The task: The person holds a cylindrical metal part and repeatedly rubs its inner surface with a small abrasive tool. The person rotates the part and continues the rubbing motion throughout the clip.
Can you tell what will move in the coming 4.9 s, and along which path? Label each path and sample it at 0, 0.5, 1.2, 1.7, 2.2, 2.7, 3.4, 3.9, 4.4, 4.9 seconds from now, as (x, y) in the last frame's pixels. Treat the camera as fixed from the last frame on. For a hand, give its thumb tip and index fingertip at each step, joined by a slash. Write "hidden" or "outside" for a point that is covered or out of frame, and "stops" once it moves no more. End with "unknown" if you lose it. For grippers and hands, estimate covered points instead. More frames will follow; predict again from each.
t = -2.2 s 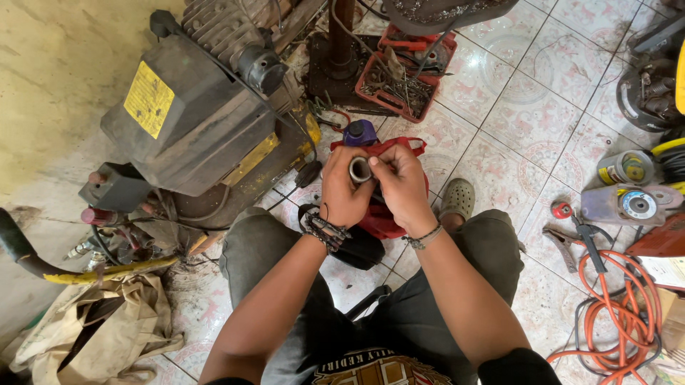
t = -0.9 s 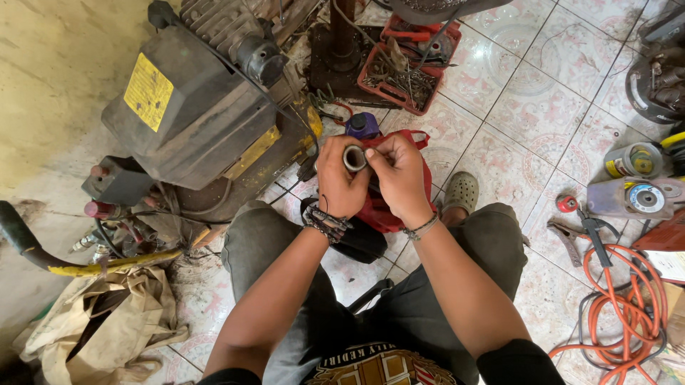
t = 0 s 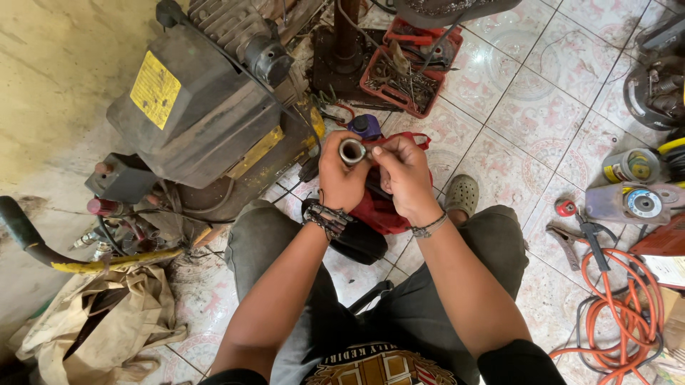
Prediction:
ribbed cylindrical metal part: (351, 152) (358, 157) (362, 162) (362, 162) (363, 162) (360, 161) (360, 162) (359, 162) (349, 158) (360, 169)
small dark abrasive piece: (368, 154) (378, 156) (371, 161) (371, 160) (371, 158) (369, 158) (369, 157) (368, 157) (382, 152) (394, 148)
left hand: (366, 149)/(358, 138) (378, 155)/(369, 143) (378, 163)/(373, 150) (378, 163)/(370, 151) (379, 160)/(372, 150) (374, 158)/(368, 148) (373, 157)/(368, 149) (372, 160)/(368, 149) (369, 158)/(353, 144) (371, 151)/(371, 133)
right hand: (377, 148)/(378, 154) (387, 149)/(389, 154) (374, 163)/(378, 165) (376, 161)/(379, 163) (378, 160)/(380, 162) (377, 158)/(380, 160) (376, 156)/(378, 159) (371, 158)/(374, 159) (387, 146)/(386, 151) (395, 156)/(399, 145)

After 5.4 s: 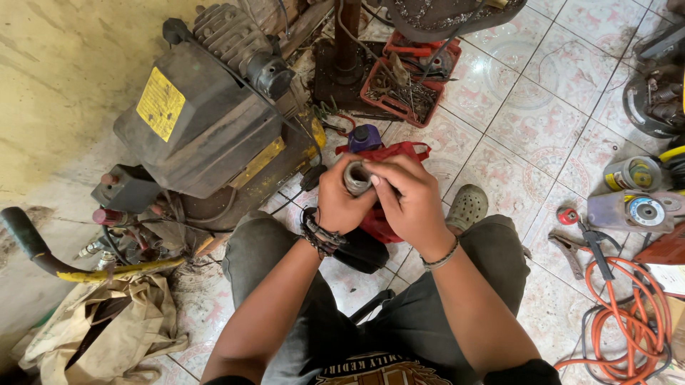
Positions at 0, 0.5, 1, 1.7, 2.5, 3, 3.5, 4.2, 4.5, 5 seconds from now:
ribbed cylindrical metal part: (358, 178) (344, 172) (344, 170) (356, 175) (360, 179) (359, 180) (362, 187) (357, 179) stops
small dark abrasive piece: (369, 173) (367, 174) (366, 179) (365, 185) (354, 187) (349, 194) (351, 189) (354, 188) (352, 188) (349, 192)
left hand: (377, 181)/(371, 166) (359, 175)/(356, 166) (357, 162)/(354, 162) (376, 179)/(374, 172) (386, 195)/(381, 183) (390, 191)/(384, 172) (386, 196)/(382, 179) (380, 187)/(374, 173) (382, 189)/(374, 175) (387, 195)/(380, 181)
right hand: (375, 174)/(362, 164) (381, 178)/(362, 160) (368, 184)/(353, 164) (377, 195)/(362, 181) (361, 194)/(349, 181) (359, 199)/(347, 186) (361, 190)/(350, 177) (366, 193)/(353, 180) (362, 191)/(349, 178) (360, 195)/(347, 182)

